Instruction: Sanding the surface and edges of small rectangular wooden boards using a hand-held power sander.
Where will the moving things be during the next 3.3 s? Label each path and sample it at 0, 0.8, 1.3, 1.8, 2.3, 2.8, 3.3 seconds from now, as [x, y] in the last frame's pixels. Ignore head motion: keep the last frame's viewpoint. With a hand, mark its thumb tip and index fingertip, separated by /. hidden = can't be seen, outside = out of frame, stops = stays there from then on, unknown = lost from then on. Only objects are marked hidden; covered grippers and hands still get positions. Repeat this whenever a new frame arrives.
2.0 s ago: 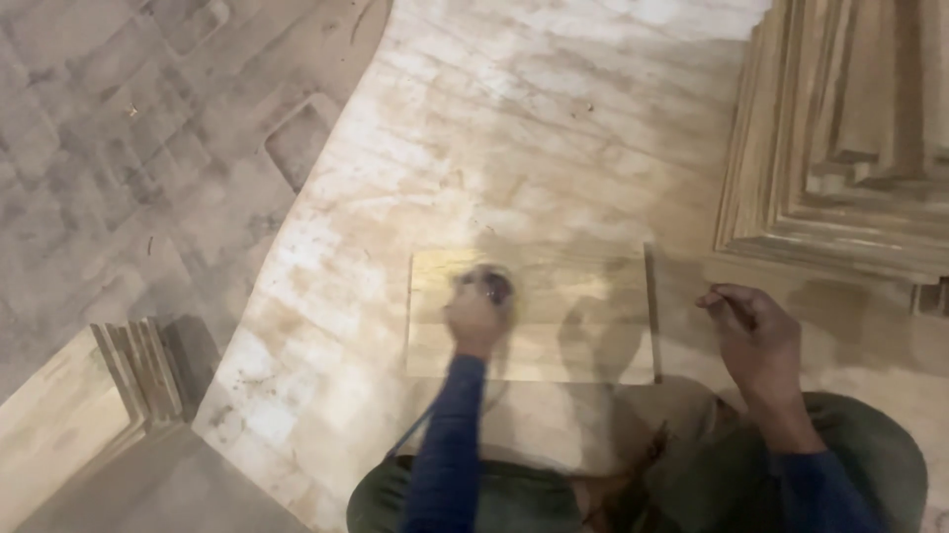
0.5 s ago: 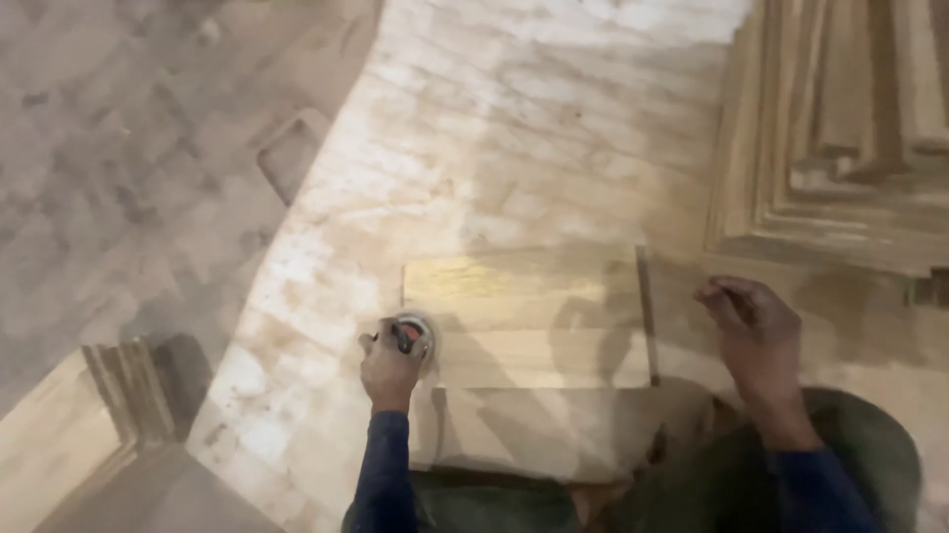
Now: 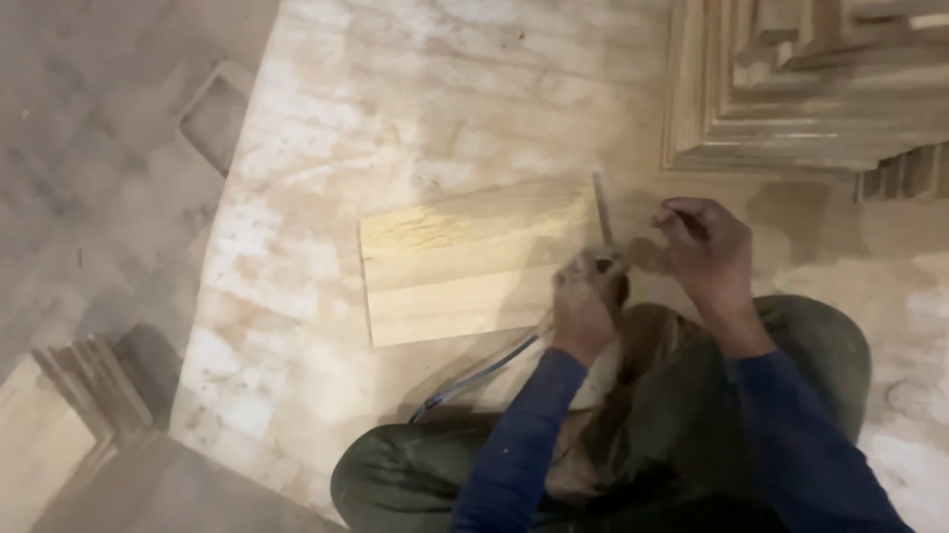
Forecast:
round yellow power sander: [599, 275] [407, 324] [610, 221] [404, 208] [369, 352] [321, 417] [312, 428]
pale wooden board with grooved back: [486, 261] [486, 261] [486, 261] [486, 261] [486, 261] [490, 270] [454, 387]
left hand: [617, 296]/[626, 265] [424, 340]/[399, 312] [635, 233]/[631, 200] [424, 209]/[394, 191] [387, 362]/[356, 336] [335, 414]/[293, 409] [325, 424]/[281, 422]
right hand: [667, 215]/[667, 211] [648, 217]/[649, 213] [661, 216]/[662, 206] [648, 217]/[649, 211] [612, 251]/[630, 226] [567, 242]/[582, 256] [548, 406]/[527, 400]

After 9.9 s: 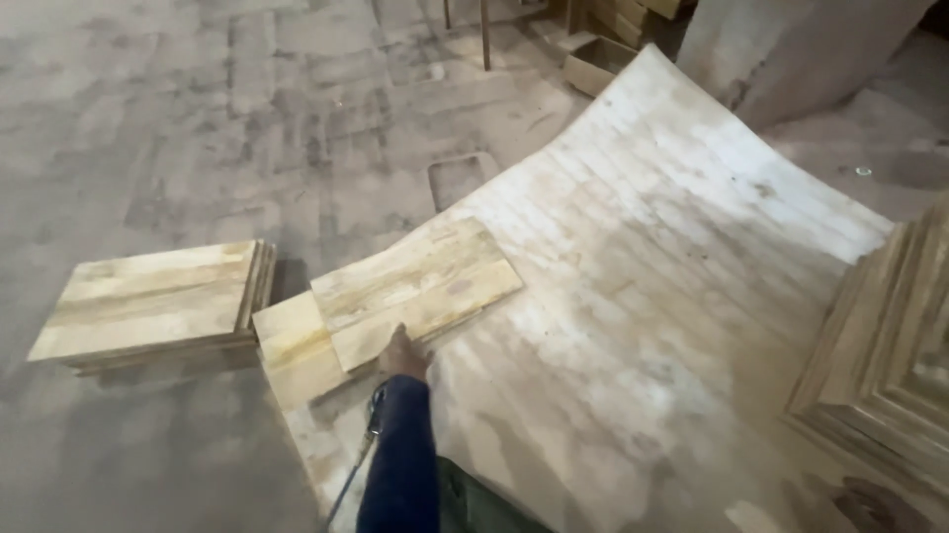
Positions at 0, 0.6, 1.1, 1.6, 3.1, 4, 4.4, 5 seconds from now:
round yellow power sander: [378, 410] [378, 410] [378, 410] [378, 410] [430, 436] [563, 409] [579, 341] [584, 330]
wooden board with rough grain: [415, 293] [396, 307] [368, 321] [400, 298] [643, 428] [631, 408] [635, 408] [646, 420]
left hand: [422, 343]/[399, 327] [471, 305]/[487, 304] [498, 291]/[517, 291] [492, 303]/[491, 302] [444, 417]/[421, 392] [542, 410]/[531, 390] [560, 347]/[548, 335] [560, 337]/[551, 323]
right hand: [842, 499]/[846, 485] [894, 520]/[915, 520] outside [899, 509]/[910, 511] [762, 501]/[777, 501] [703, 445]/[727, 445] [688, 455]/[738, 419] [689, 462]/[729, 417]

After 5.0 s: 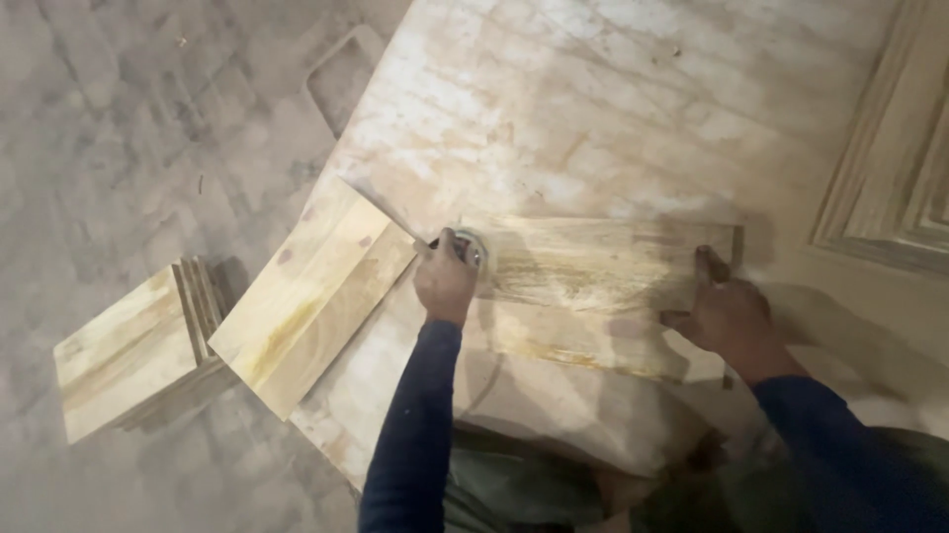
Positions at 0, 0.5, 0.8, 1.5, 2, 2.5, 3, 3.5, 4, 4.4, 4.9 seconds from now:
round yellow power sander: [463, 252] [465, 256] [470, 239] [515, 246] [641, 227] [626, 240] [585, 255] [586, 261] [645, 267] [575, 248] [662, 233]
wooden board with rough grain: [599, 295] [607, 298] [602, 305] [624, 299] [579, 275] [563, 285] [587, 288] stops
left hand: [470, 245]/[452, 237] [476, 245]/[458, 236] [483, 232]/[463, 222] [540, 238]/[511, 223] [674, 236]/[656, 198] [650, 252]/[645, 215] [613, 265]/[599, 235] [620, 270]/[604, 237] [680, 281]/[673, 235] [600, 260]/[580, 218] [687, 250]/[678, 211]
right hand: [662, 320]/[707, 244] [664, 322]/[707, 251] [663, 330]/[698, 255] [685, 382]/[702, 342] [685, 363]/[691, 345] [656, 354]/[665, 352] [599, 432]/[597, 427] [620, 473]/[611, 455] [615, 479]/[606, 459] [613, 490]/[616, 465] [610, 499]/[599, 470]

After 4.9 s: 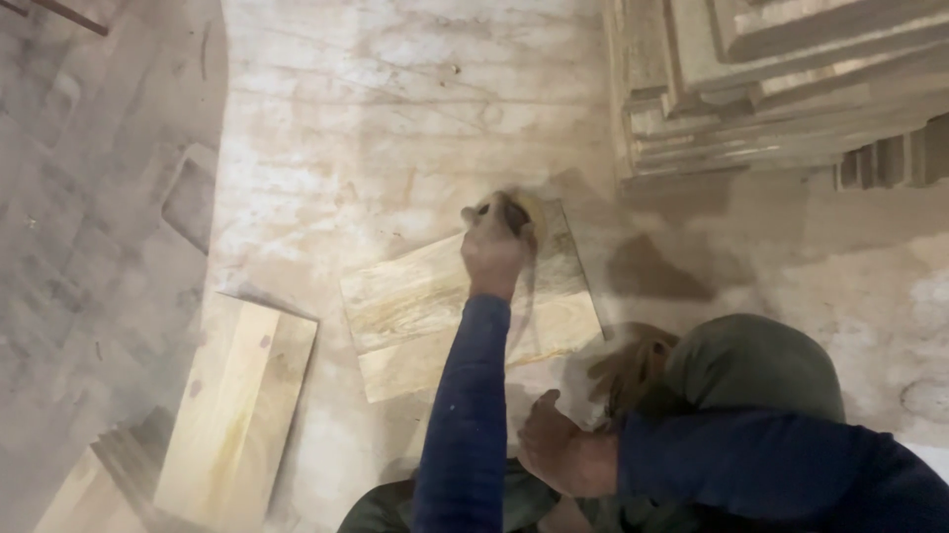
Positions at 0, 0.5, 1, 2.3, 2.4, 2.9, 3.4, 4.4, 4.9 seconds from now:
round yellow power sander: [512, 221] [561, 260] [531, 318] [440, 337] [435, 332] [367, 343] [390, 333] [468, 312] [461, 310]
wooden board with rough grain: [472, 302] [472, 302] [472, 302] [472, 302] [472, 302] [472, 302] [442, 275] [443, 269] [440, 266]
left hand: [527, 230]/[504, 201] [585, 269]/[571, 230] [548, 322]/[527, 289] [448, 340]/[429, 310] [435, 334]/[421, 308] [381, 351]/[359, 322] [401, 353]/[387, 322] [469, 320]/[475, 303] [462, 320]/[470, 294]
right hand: [558, 472]/[544, 450] [547, 455]/[556, 459] [572, 453]/[569, 429] [588, 508]/[592, 484] [590, 501]/[595, 475] [553, 303]/[555, 265] [523, 251]/[537, 232] [530, 257]/[545, 262] [536, 262]/[542, 263]

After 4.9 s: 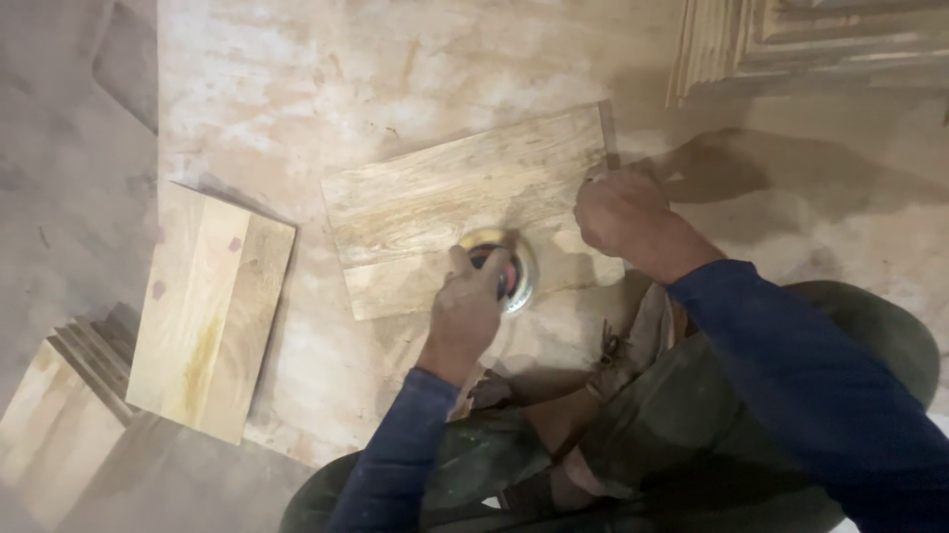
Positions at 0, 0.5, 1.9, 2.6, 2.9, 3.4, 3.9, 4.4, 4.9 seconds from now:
round yellow power sander: [495, 272] [464, 287] [358, 239] [552, 155] [393, 193] [474, 156] [471, 197] [403, 233] [571, 239]
wooden board with rough grain: [472, 215] [472, 219] [491, 244] [456, 249] [456, 249] [456, 249] [456, 249] [463, 240] [463, 241]
left hand: [495, 284]/[507, 255] [475, 307]/[463, 261] [371, 231]/[332, 218] [565, 159]/[559, 129] [417, 193]/[374, 170] [498, 147]/[463, 115] [495, 197]/[459, 167] [425, 238]/[378, 215] [598, 253]/[591, 207]
right hand: [586, 218]/[593, 220] [593, 205]/[596, 206] [609, 230]/[616, 217] [618, 199]/[634, 181] [619, 168]/[630, 166] [629, 119]/[640, 100] [628, 142]/[632, 113] [607, 159]/[627, 158] [612, 167]/[625, 159]

